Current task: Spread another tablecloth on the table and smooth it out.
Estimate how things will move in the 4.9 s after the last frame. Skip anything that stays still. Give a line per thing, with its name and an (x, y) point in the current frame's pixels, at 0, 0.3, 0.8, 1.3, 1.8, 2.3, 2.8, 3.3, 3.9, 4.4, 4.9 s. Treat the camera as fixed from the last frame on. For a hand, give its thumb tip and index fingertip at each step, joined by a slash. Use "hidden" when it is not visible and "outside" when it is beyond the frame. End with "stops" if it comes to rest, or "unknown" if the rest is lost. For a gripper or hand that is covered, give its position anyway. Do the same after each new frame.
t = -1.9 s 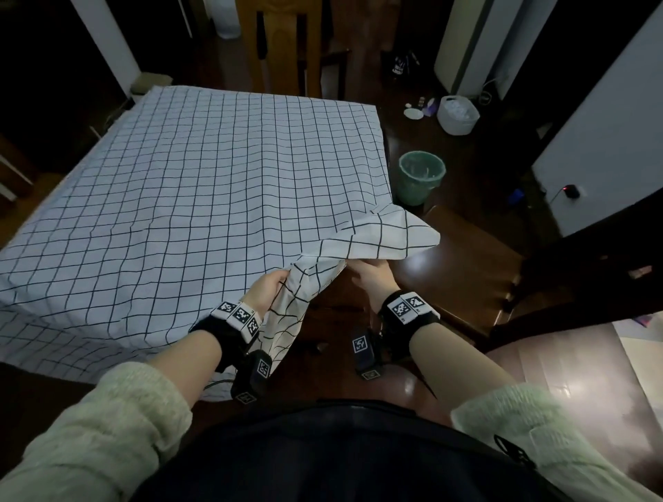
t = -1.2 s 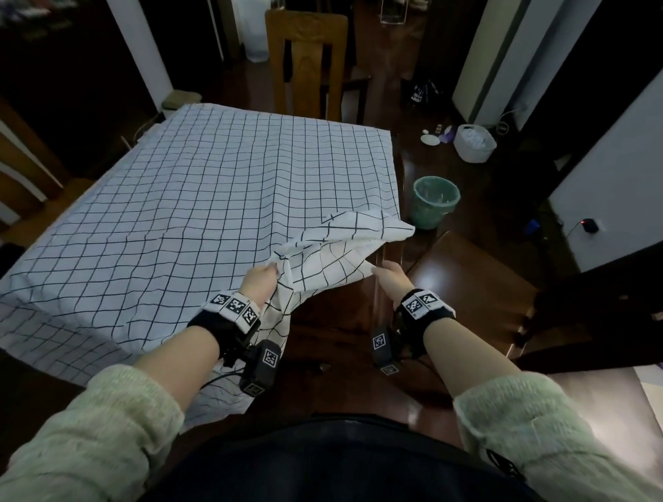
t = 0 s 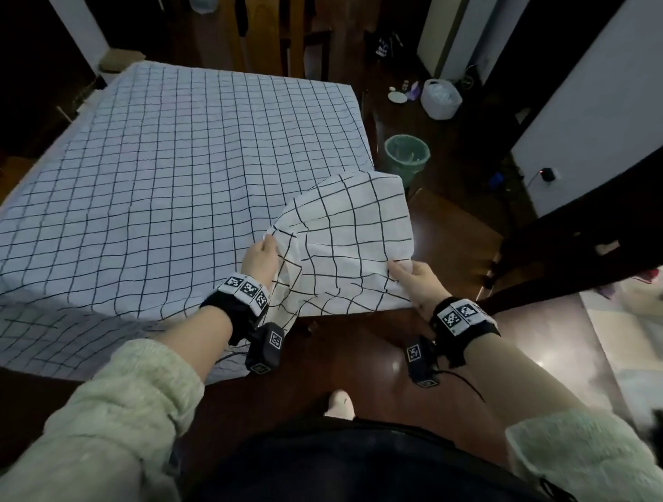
white grid-pattern tablecloth: (197, 202) (206, 211) (290, 261) (329, 293) (330, 293) (307, 269) (260, 225) (250, 186) (257, 149) (266, 156) (269, 144)
left hand: (269, 234)/(277, 252) (305, 267)/(308, 290) (392, 360)/(388, 359) (497, 396)/(445, 397) (486, 382)/(467, 395) (418, 372)/(399, 363) (367, 282)/(347, 268) (356, 238)/(329, 224) (348, 210)/(319, 203) (349, 208)/(320, 200) (367, 187)/(339, 179)
right hand: (388, 262)/(391, 276) (413, 325)/(414, 336) (477, 366)/(473, 374) (486, 463)/(474, 454) (477, 437)/(480, 442) (473, 397)/(482, 406) (438, 335)/(436, 338) (404, 252)/(396, 250) (366, 161)/(356, 155) (332, 169)/(313, 156) (364, 153)/(351, 138)

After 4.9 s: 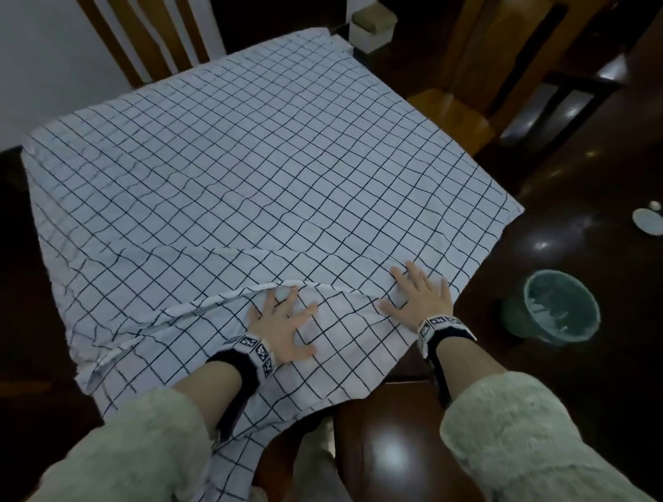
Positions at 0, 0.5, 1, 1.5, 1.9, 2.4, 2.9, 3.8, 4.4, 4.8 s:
white grid-pattern tablecloth: (254, 207) (243, 227) (167, 270) (55, 333) (299, 196) stops
left hand: (318, 348)/(315, 301) (296, 341)/(300, 313) (211, 422)/(226, 384) outside outside outside outside outside unknown
right hand: (380, 299)/(394, 265) (395, 346)/(401, 309) (303, 446)/(325, 407) outside outside outside outside outside unknown

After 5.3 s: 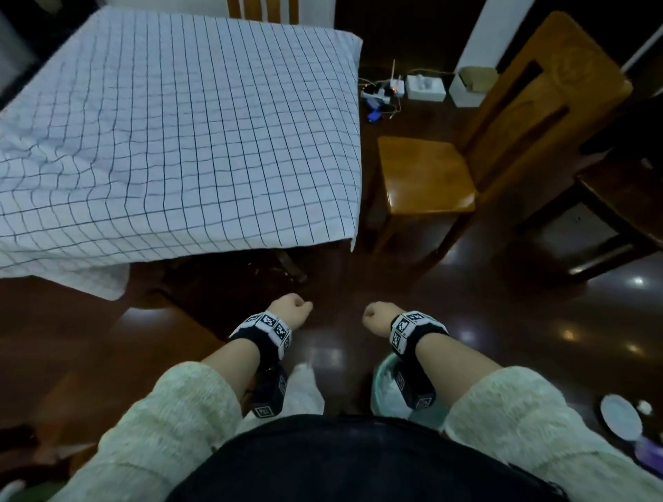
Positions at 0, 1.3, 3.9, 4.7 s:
white grid-pattern tablecloth: (186, 135) (202, 140) (218, 154) (207, 140)
left hand: (310, 303)/(303, 306) (357, 167)/(328, 157) (341, 132)/(317, 130) (356, 139)/(350, 137)
right hand: (366, 319)/(365, 323) (377, 142)/(375, 146) (384, 118)/(392, 122) (421, 143)/(425, 154)

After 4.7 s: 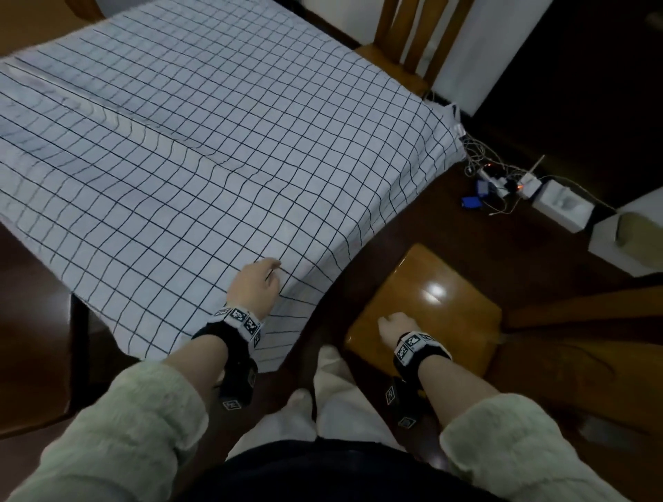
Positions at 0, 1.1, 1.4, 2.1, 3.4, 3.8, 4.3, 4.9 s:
white grid-pattern tablecloth: (212, 150) (294, 149) (294, 149) (294, 149) (294, 149) (294, 149) (393, 66) (342, 72)
left hand: (272, 272)/(279, 260) outside outside outside (614, 178)/(597, 184) (571, 143)/(556, 155) (470, 122)/(453, 136) (448, 134)/(435, 144)
right hand: (384, 319)/(384, 332) outside outside outside (656, 173)/(655, 176) (599, 128)/(611, 130) (487, 108)/(487, 115) (439, 129)/(445, 126)

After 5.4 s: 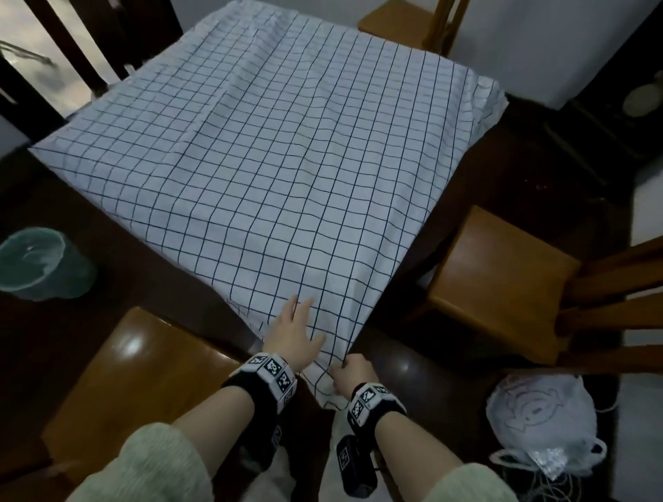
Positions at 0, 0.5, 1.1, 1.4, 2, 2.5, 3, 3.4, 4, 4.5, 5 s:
white grid-pattern tablecloth: (285, 155) (259, 180) (242, 177) (261, 151) (287, 119) (278, 109) (285, 105) (273, 113) (279, 140) (286, 157) (267, 167)
left hand: (323, 329)/(309, 293) (272, 350)/(269, 318) (262, 329)/(258, 301) (284, 256)/(268, 236) (278, 194)/(247, 180) (258, 151)/(236, 137) (271, 127)/(257, 111) (255, 149)/(243, 133) (290, 253)/(290, 233) (270, 346)/(267, 342) (231, 411)/(228, 406)
right hand: (333, 363)/(337, 375) (302, 412)/(308, 407) (323, 398)/(326, 402) (379, 287)/(385, 302) (348, 199)/(364, 185) (330, 166)/(359, 155) (334, 149)/(367, 146) (336, 166)/(360, 158) (331, 238)/(329, 220) (337, 282)/(333, 265) (327, 291)/(329, 266)

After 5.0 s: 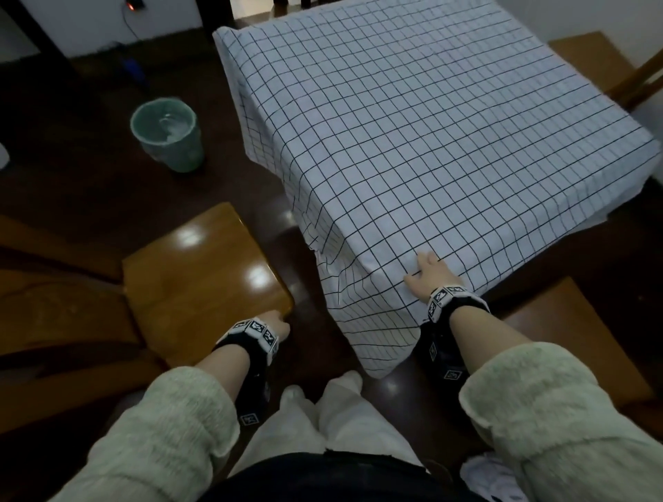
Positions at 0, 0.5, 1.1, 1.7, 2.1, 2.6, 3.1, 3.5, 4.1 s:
white grid-pattern tablecloth: (420, 140) (418, 145) (429, 133) (440, 145) (444, 145) (413, 130) (381, 117) (357, 116) (369, 121)
left hand: (282, 324)/(277, 319) (293, 296)/(289, 292) (389, 301)/(383, 298) (355, 310)/(355, 288) (343, 304)/(342, 289) (333, 276)/(329, 272) (272, 263)/(271, 263) (255, 267)/(255, 267) (264, 263)/(263, 261)
right hand: (409, 274)/(418, 255) (430, 253)/(428, 238) (496, 359)/(489, 337) (399, 330)/(408, 328) (383, 348)/(386, 353) (369, 277)/(371, 292) (318, 242)/(317, 224) (336, 206)/(346, 193) (333, 211)/(346, 186)

